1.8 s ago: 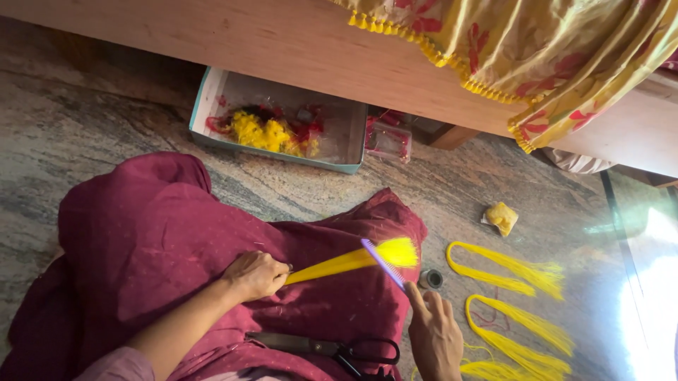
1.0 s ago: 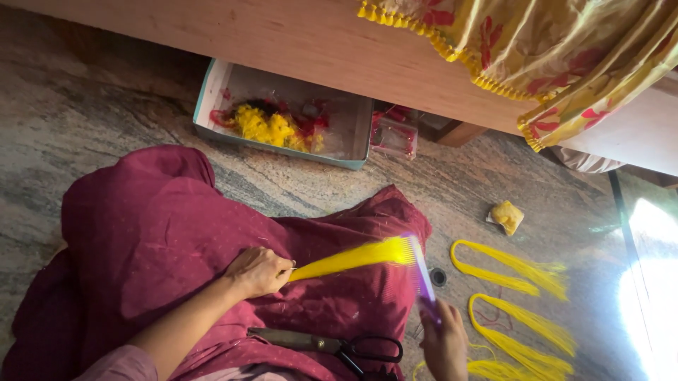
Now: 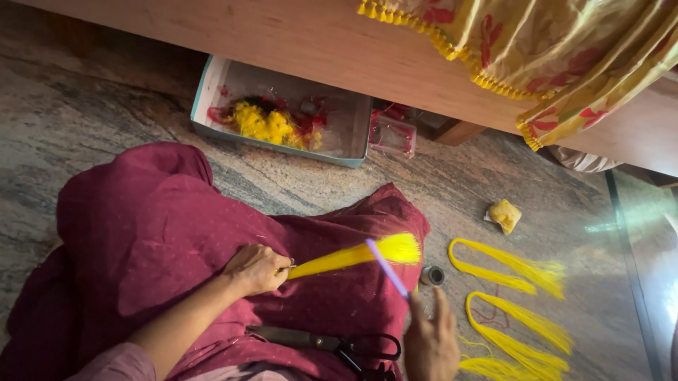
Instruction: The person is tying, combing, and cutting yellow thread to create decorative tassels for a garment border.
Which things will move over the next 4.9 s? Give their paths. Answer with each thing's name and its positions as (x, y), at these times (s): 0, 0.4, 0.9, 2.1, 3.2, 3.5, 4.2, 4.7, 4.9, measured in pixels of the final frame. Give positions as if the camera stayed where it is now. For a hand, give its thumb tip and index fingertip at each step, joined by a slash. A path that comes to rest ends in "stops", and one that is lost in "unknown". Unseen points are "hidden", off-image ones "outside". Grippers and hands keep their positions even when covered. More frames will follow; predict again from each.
purple plastic comb: (393, 275) (393, 280) (385, 275) (338, 284) (380, 268) (466, 271) (472, 333) (487, 360) (477, 340)
yellow thread bundle on a needle: (354, 255) (354, 255) (351, 256) (357, 253) (351, 255) (357, 257) (454, 218) (569, 208) (479, 244)
left hand: (286, 268)/(285, 271) (287, 268)/(287, 269) (286, 266)/(285, 269) (286, 267)/(287, 265) (285, 268)/(285, 270) (289, 269)/(293, 266) (554, 180)/(540, 186) (618, 192)/(617, 199) (460, 229)/(468, 233)
right hand: (415, 319)/(409, 293) (423, 318)/(417, 297) (415, 317)/(407, 294) (376, 318)/(367, 289) (409, 301)/(400, 277) (462, 303)/(464, 293) (480, 336)/(477, 336) (500, 348)/(497, 341) (481, 331)/(488, 322)

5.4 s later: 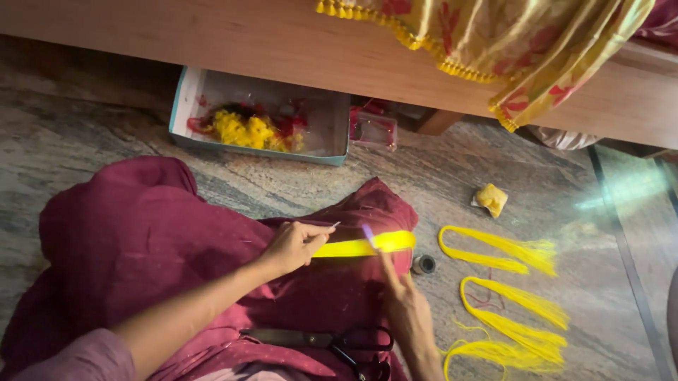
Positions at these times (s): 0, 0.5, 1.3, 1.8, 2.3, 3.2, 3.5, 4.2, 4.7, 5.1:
purple plastic comb: (377, 248) (394, 245) (398, 243) (409, 255) (362, 254) (398, 245) (320, 274) (427, 258) (361, 262) (422, 252)
yellow thread bundle on a needle: (359, 248) (353, 249) (345, 244) (336, 245) stops
left hand: (327, 238)/(336, 230) (303, 238)/(306, 236) (287, 225)/(289, 220) (272, 234)/(275, 228) (270, 246)/(273, 242) (268, 248)/(270, 248) (265, 249)/(264, 254) stops
right hand: (391, 288)/(387, 253) (401, 283)/(408, 250) (406, 279)/(410, 246) (407, 280)/(415, 245) (378, 284)/(370, 254) (407, 270)/(405, 260) (344, 293)/(334, 269) (426, 286)/(431, 276) (371, 283)/(367, 258) (427, 271)/(425, 261)

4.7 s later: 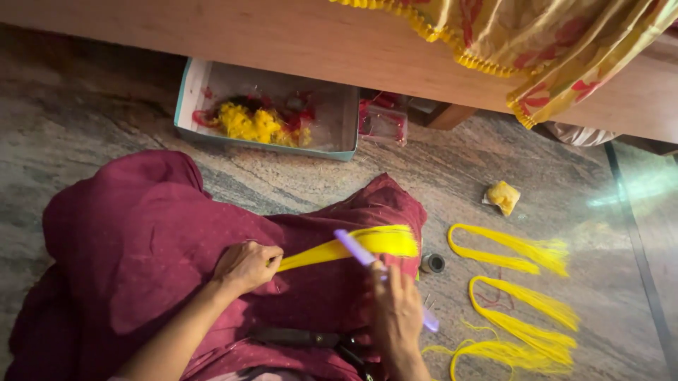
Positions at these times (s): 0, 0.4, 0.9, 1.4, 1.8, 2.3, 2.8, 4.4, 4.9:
purple plastic comb: (373, 265) (434, 254) (386, 263) (397, 260) (424, 258) (407, 246) (389, 252) hidden hidden
left hand: (278, 254)/(276, 257) (278, 254)/(277, 258) (277, 254)/(275, 259) (278, 252)/(277, 255) (272, 234)/(274, 230) (273, 235)/(273, 229) (275, 253)/(271, 257) (296, 183)/(299, 189) (308, 185)/(309, 186)
right hand: (383, 286)/(379, 261) (440, 273)/(438, 263) (395, 288)/(392, 264) (404, 284)/(401, 259) (431, 283)/(430, 267) (411, 278)/(410, 260) (406, 293)/(398, 258) outside outside

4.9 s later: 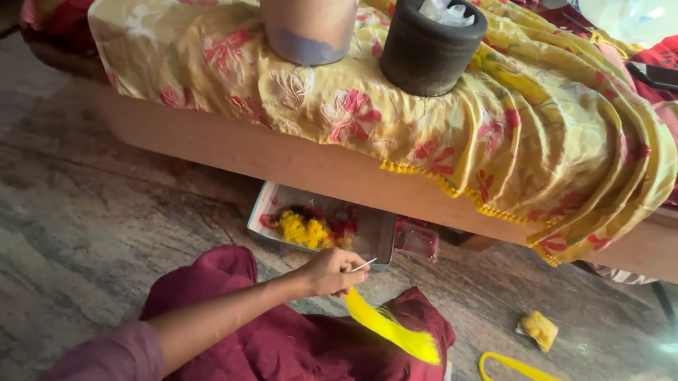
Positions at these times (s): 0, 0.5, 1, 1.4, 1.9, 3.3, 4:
yellow thread bundle on a needle: (386, 327) (389, 305) (363, 232) (390, 226) (381, 230) (358, 237) (355, 238)
left hand: (365, 273)/(365, 272) (383, 236)/(386, 230) (415, 184)/(424, 187) (410, 227)/(409, 237) (335, 227)/(335, 231) (372, 168)/(367, 169) (371, 169)/(369, 173)

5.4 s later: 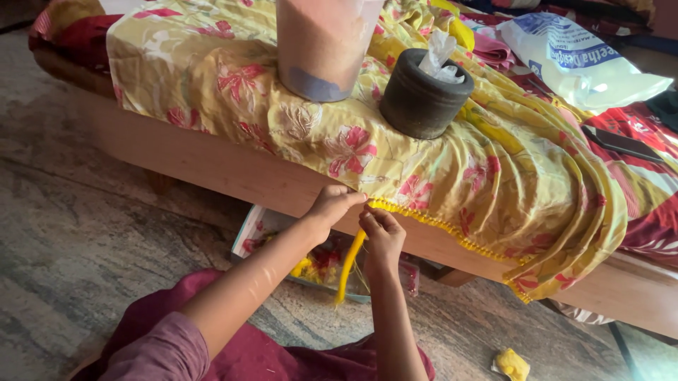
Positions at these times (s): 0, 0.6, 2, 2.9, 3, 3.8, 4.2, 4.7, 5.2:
yellow thread bundle on a needle: (349, 261) (346, 263) (353, 245) (362, 242) (361, 242) (367, 239) (419, 166) (455, 131) (466, 127)
left hand: (364, 196)/(363, 204) (364, 197)/(365, 203) (377, 195)/(380, 199) (389, 193)/(401, 190) (390, 192)/(400, 193) (385, 192)/(397, 197) (384, 192)/(398, 202) (384, 193)/(398, 202) (384, 199)/(393, 209)
right hand: (365, 214)/(365, 208) (366, 213)/(365, 207) (394, 189)/(397, 186) (404, 174)/(404, 167) (404, 173)/(404, 167) (414, 165)/(415, 165) (518, 69)/(521, 67) (588, 21)/(595, 22) (627, 15)/(603, 19)

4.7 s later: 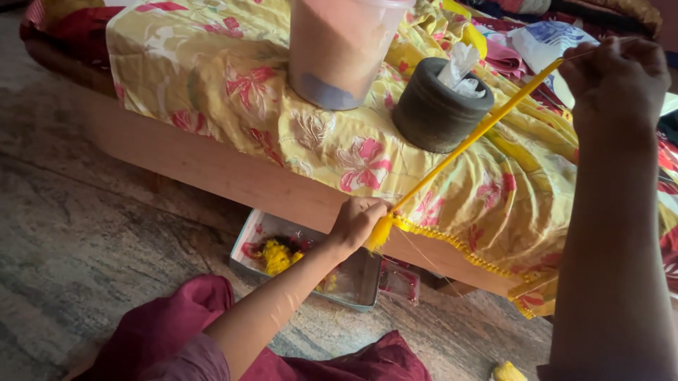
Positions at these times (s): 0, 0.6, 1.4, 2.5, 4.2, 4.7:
yellow thread bundle on a needle: (462, 146) (473, 142) (367, 291) (352, 252) stops
left hand: (385, 207)/(399, 216) (385, 213)/(393, 223) (375, 216)/(364, 208) (371, 217)/(371, 209) (385, 211)/(381, 223) (383, 212)/(385, 220)
right hand: (609, 39)/(616, 40) (649, 34)/(623, 36) unknown

